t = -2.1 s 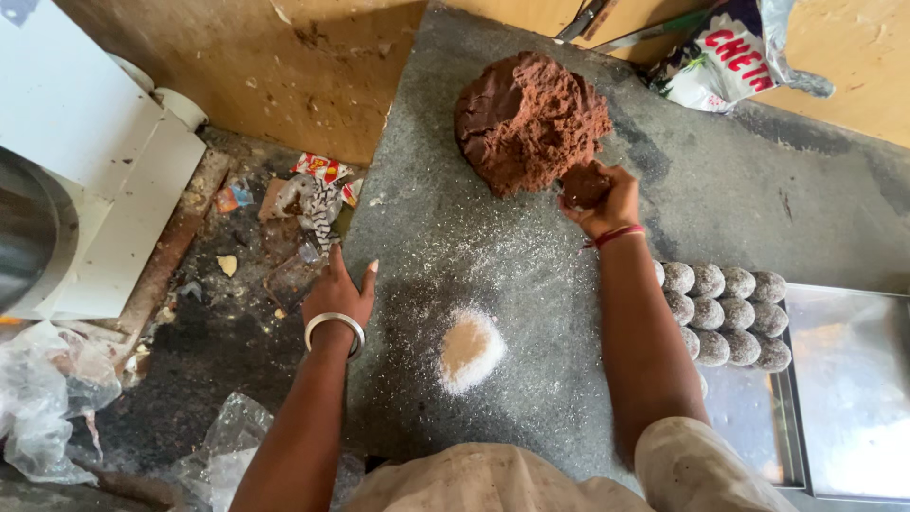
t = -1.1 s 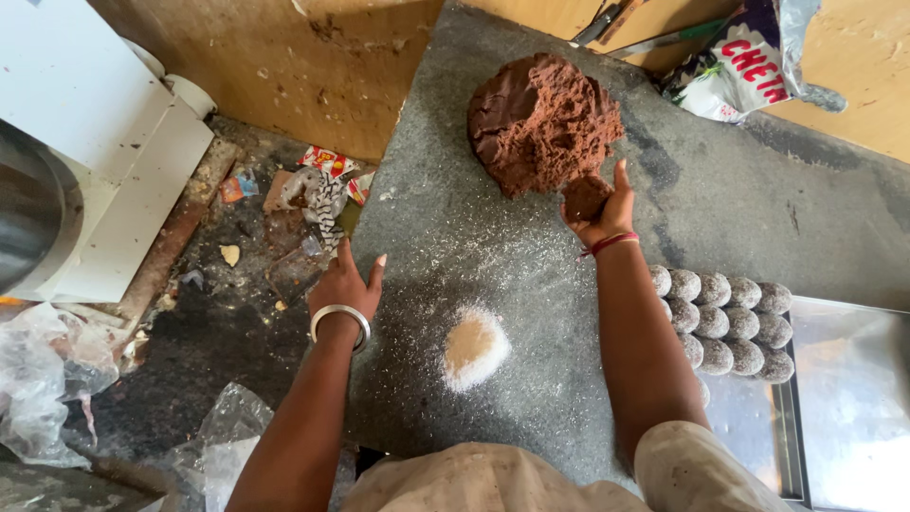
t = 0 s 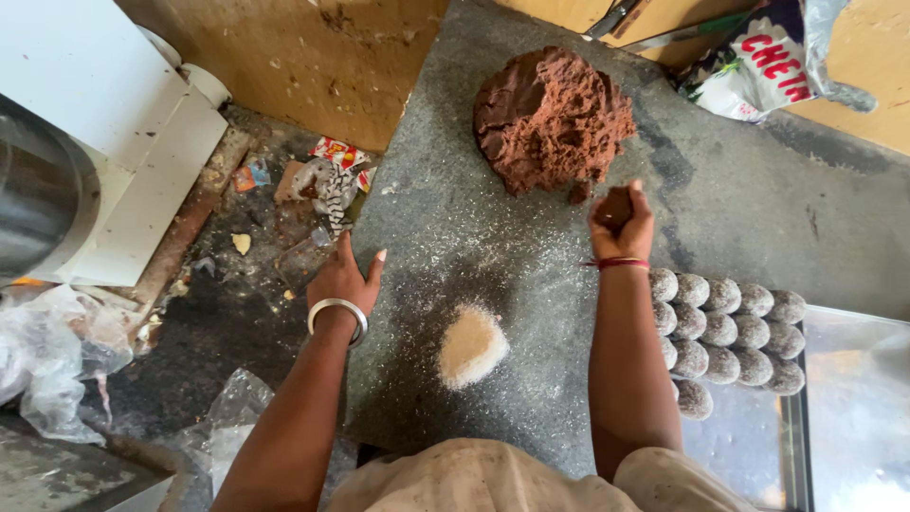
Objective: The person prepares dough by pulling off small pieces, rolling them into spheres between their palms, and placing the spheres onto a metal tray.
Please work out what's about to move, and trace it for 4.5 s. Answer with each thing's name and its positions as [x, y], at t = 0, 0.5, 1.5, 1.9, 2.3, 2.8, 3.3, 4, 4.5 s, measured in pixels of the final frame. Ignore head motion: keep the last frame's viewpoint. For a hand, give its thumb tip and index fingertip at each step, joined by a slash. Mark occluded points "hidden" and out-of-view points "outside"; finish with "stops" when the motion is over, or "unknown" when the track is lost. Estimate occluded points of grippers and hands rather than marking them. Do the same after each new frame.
small brown dough ball: [613, 209] hidden hidden [618, 170] [630, 173] [632, 159] [626, 180] [617, 330] [565, 389]
left hand: [380, 253]/[340, 232] [380, 251]/[341, 229] [381, 254]/[340, 231] [378, 255]/[338, 232] [374, 254]/[335, 233] [377, 257]/[337, 233] [378, 253]/[338, 231] [382, 248]/[348, 221] [588, 387]/[595, 320]
right hand: [653, 183]/[626, 185] [596, 169]/[605, 148] [596, 182]/[598, 177] [604, 179]/[602, 169] [629, 169]/[622, 159] [625, 159]/[629, 160] [626, 175]/[630, 158] [649, 312]/[636, 299] [595, 332]/[569, 333]

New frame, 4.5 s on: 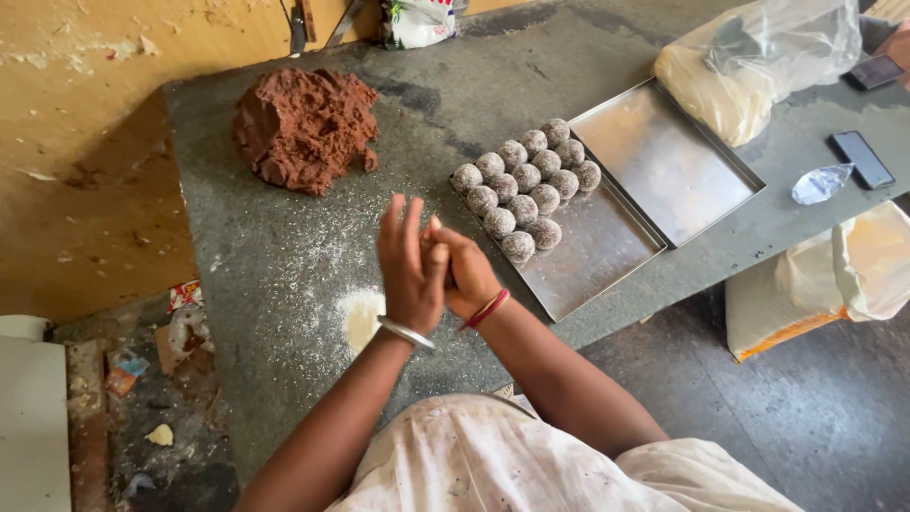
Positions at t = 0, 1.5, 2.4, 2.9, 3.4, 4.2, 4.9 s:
small brown dough ball: [445, 270] [467, 288] [470, 289] [457, 286] [461, 282] [467, 291] [460, 289]
left hand: [436, 244]/[411, 202] [462, 265]/[430, 221] [463, 265]/[434, 222] [431, 264]/[403, 229] [428, 268]/[404, 232] [437, 271]/[429, 237] [469, 281]/[437, 237]
right hand: [439, 221]/[424, 237] [454, 255]/[439, 256] [462, 258]/[450, 261] [459, 255]/[447, 256] [468, 245]/[458, 254] [463, 257]/[456, 260] [471, 261]/[442, 267]

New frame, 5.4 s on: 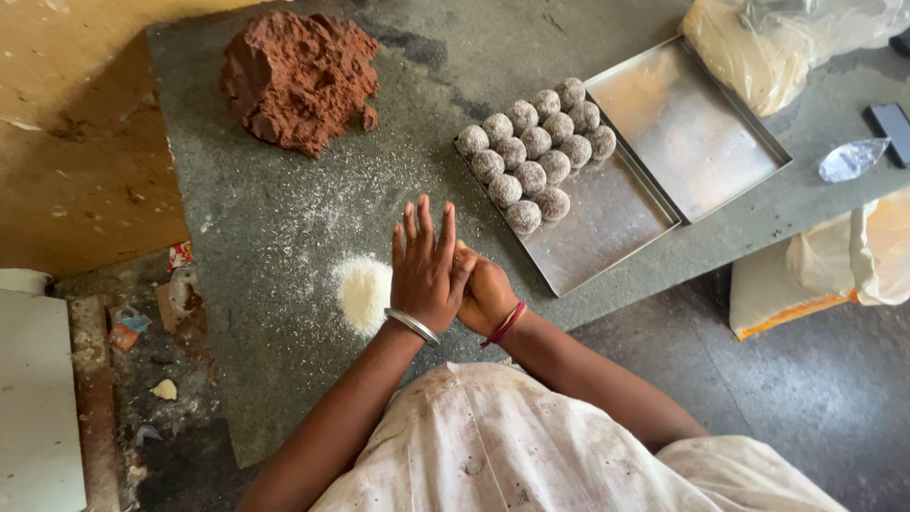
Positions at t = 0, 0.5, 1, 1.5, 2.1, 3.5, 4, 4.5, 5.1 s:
small brown dough ball: [462, 268] [464, 273] [475, 253] [460, 247] [460, 247] [463, 262] [455, 278] [490, 261] [460, 277]
left hand: [471, 254]/[447, 202] [450, 261]/[434, 211] [406, 213]/[438, 176] [404, 200]/[465, 175] [417, 218]/[456, 191] [422, 262]/[441, 160] [387, 222]/[430, 130] [406, 287]/[479, 164] [414, 251]/[442, 165]
right hand: [458, 244]/[429, 239] [476, 224]/[466, 250] [484, 216]/[466, 246] [525, 243]/[497, 190] [482, 225]/[466, 188] [479, 272]/[531, 200] [506, 381]/[477, 236] [555, 219]/[594, 136] [483, 266]/[471, 185]

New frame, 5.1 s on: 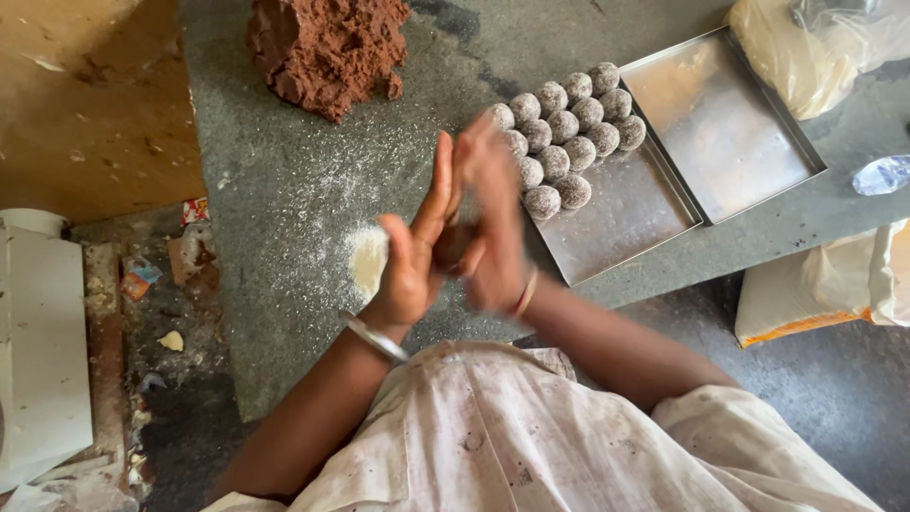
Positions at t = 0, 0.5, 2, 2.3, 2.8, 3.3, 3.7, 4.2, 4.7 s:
small brown dough ball: [456, 249] [442, 265] [445, 265] [449, 229] [429, 225] [417, 248] [392, 229] [441, 225] [427, 259]
left hand: [412, 217]/[449, 137] [405, 180]/[409, 121] [392, 180]/[453, 112] [363, 233]/[430, 117] [359, 216]/[409, 114] [342, 193]/[400, 124] [247, 218]/[318, 102] [256, 230]/[286, 170] [283, 247]/[233, 229]
right hand: [481, 240]/[476, 155] [459, 296]/[465, 222] [454, 253]/[458, 169] [504, 193]/[512, 103] [421, 185]/[460, 103] [435, 212]/[427, 140] [399, 220]/[406, 140] [439, 169]/[427, 198] [419, 240]/[418, 244]

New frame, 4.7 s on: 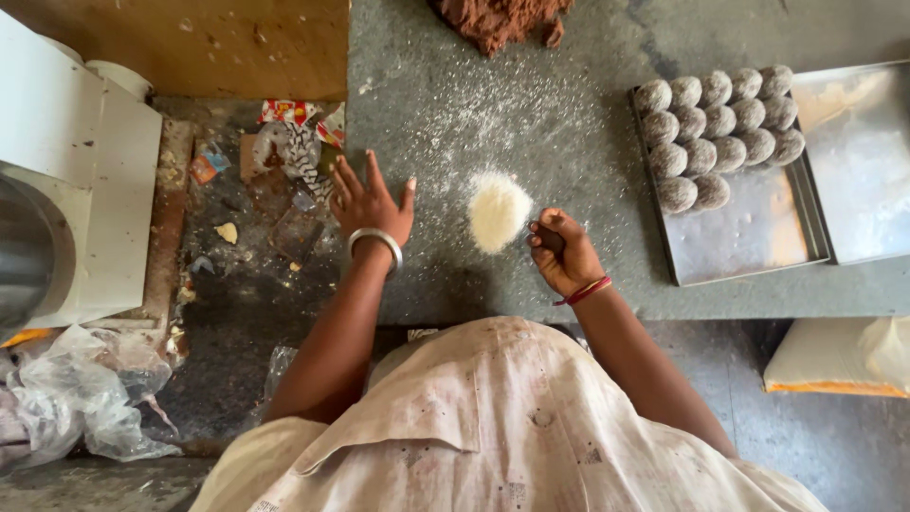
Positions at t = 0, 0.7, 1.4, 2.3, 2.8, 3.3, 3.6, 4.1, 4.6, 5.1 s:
small brown dough ball: [550, 236] [501, 233] [494, 222] [509, 200] [492, 222] [526, 230] [500, 192] [503, 220] [530, 214] [551, 210]
right hand: [549, 215]/[546, 218] [489, 281]/[486, 240] [482, 261]/[473, 227] [510, 208]/[498, 183] [492, 251]/[484, 218] [522, 229]/[521, 203] [491, 204]/[481, 152] [501, 252]/[495, 217] [569, 189]/[561, 185] [558, 185]/[551, 189]

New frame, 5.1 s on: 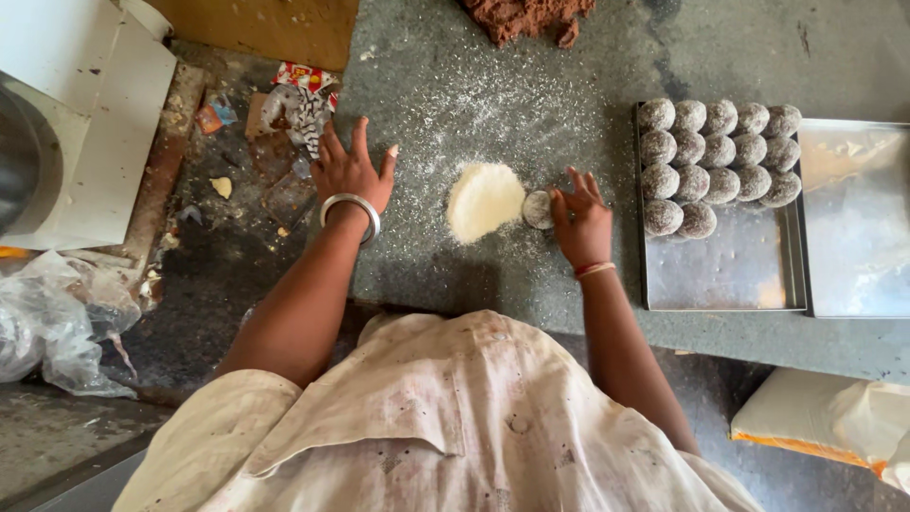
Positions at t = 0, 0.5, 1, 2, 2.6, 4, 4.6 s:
small brown dough ball: [539, 209] [553, 199] [537, 202] [579, 180] [546, 207] [728, 225] [728, 225]
left hand: [392, 148]/[358, 116] [393, 150]/[359, 117] [391, 148]/[356, 115] [392, 146]/[356, 116] [395, 149]/[359, 118] [396, 159]/[360, 128] [342, 95]/[311, 99]
right hand: [550, 185]/[542, 188] [537, 216]/[547, 181] [541, 221]/[564, 180] [563, 200]/[573, 166] [534, 231]/[537, 190] [713, 246]/[715, 238] [673, 223]/[682, 200]

